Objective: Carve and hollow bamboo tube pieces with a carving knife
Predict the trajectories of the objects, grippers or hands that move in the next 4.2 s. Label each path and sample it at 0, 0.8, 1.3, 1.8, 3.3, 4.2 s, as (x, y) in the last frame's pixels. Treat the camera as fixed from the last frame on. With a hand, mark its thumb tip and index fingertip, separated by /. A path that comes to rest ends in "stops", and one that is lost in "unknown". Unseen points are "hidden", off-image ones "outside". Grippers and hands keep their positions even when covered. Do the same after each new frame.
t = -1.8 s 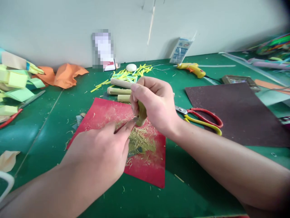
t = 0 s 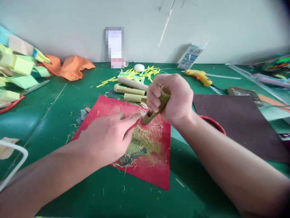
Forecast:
right hand: (158, 74)/(161, 95) (156, 80)/(161, 94) (156, 80)/(162, 95) (155, 81)/(160, 96) (153, 81)/(158, 97) (153, 80)/(160, 97)

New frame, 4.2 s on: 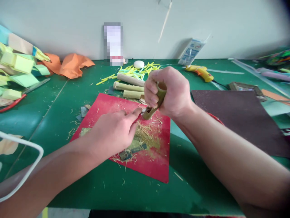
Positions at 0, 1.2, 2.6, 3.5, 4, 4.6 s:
red-handled carving knife: (135, 119) (133, 119) (132, 118) (134, 115) (137, 121) (142, 118)
right hand: (151, 74)/(158, 91) (153, 74)/(158, 92) (154, 76)/(159, 91) (156, 72)/(157, 91) (157, 75)/(157, 90) (156, 79)/(157, 90)

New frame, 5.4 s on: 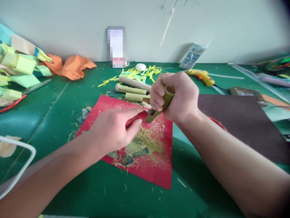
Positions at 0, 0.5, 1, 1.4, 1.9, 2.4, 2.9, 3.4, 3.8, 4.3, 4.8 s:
green bamboo tube with a rectangular cutout: (161, 106) (161, 106) (164, 103) (165, 101) (164, 103) (167, 102) (174, 102) (180, 104) (180, 102) (169, 106) (163, 109)
red-handled carving knife: (136, 119) (133, 118) (136, 116) (136, 113) (135, 112) (135, 110) (136, 113) (140, 121) (139, 120) (138, 118) (139, 117)
left hand: (140, 121)/(147, 110) (137, 118)/(144, 111) (140, 119)/(144, 106) (140, 115)/(144, 105) (137, 115)/(146, 102) (134, 113)/(142, 100) (136, 119)/(140, 103) (139, 127)/(150, 110) (139, 124)/(150, 107) (138, 124)/(149, 105) (138, 122)/(147, 104)
right hand: (160, 78)/(164, 94) (163, 74)/(164, 93) (174, 63)/(178, 86) (176, 61)/(181, 82) (181, 67)/(185, 80) (191, 61)/(193, 78) (203, 48)/(200, 76) (234, 31)/(205, 77) (224, 31)/(208, 72) (187, 66)/(192, 78) (176, 74)/(183, 82)

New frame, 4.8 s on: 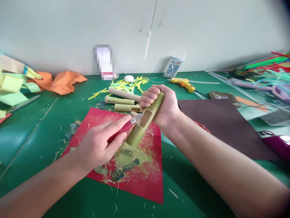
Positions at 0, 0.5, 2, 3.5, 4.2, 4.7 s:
green bamboo tube with a rectangular cutout: (146, 119) (150, 114) (154, 114) (149, 119) (147, 119) (150, 120)
left hand: (123, 134)/(130, 116) (123, 135)/(130, 117) (124, 138)/(132, 120) (136, 150)/(130, 116) (133, 143)/(125, 117) (127, 139)/(131, 120)
right hand: (153, 88)/(160, 94) (161, 80)/(166, 89) (165, 68)/(173, 88) (159, 81)/(164, 92) (159, 84)/(164, 96) (164, 72)/(171, 94)

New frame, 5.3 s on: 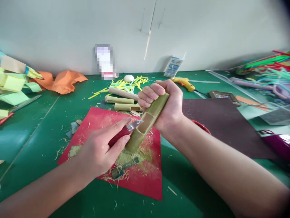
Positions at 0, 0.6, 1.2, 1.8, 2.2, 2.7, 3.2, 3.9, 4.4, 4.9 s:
green bamboo tube with a rectangular cutout: (147, 122) (146, 122) (145, 122) (145, 123) (145, 123) (142, 125) (141, 126) (139, 127) (139, 128) (147, 113)
red-handled carving knife: (123, 133) (124, 134) (123, 133) (124, 134) (124, 134) (123, 133) (122, 133) (122, 132) (122, 131) (119, 124)
left hand: (126, 138)/(130, 119) (127, 138)/(130, 119) (127, 137)/(131, 119) (128, 138)/(130, 120) (127, 137)/(130, 120) (126, 137)/(129, 120) (127, 137)/(129, 119) (127, 134)/(130, 119) (128, 132)/(132, 120) (130, 131)/(124, 126)
right hand: (158, 73)/(164, 95) (155, 78)/(162, 95) (153, 82)/(160, 96) (150, 86)/(158, 96) (151, 86)/(158, 97) (148, 90)/(155, 99) (148, 91)/(154, 100) (146, 95)/(151, 103) (146, 94)/(151, 102) (166, 81)/(167, 92)

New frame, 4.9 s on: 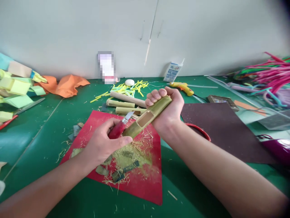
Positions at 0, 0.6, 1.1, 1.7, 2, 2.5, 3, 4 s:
green bamboo tube with a rectangular cutout: (147, 117) (124, 117) (135, 117) (143, 110) (144, 114) (146, 120) (147, 120) (145, 122)
red-handled carving knife: (120, 127) (90, 100) (89, 107) (122, 133) (122, 135) (121, 135) (121, 135) (124, 141)
left hand: (130, 135)/(124, 129) (113, 112)/(101, 91) (106, 114)/(97, 102) (125, 138)/(126, 127) (125, 140)/(132, 125) (127, 137)/(134, 126) (127, 135)/(134, 127) (133, 145)/(135, 134)
right hand: (164, 88)/(166, 98) (127, 102)/(127, 106) (125, 111)/(123, 103) (137, 98)/(137, 99) (144, 91)/(137, 102) (144, 91)/(145, 109) (148, 85)/(146, 111) (141, 92)/(141, 117)

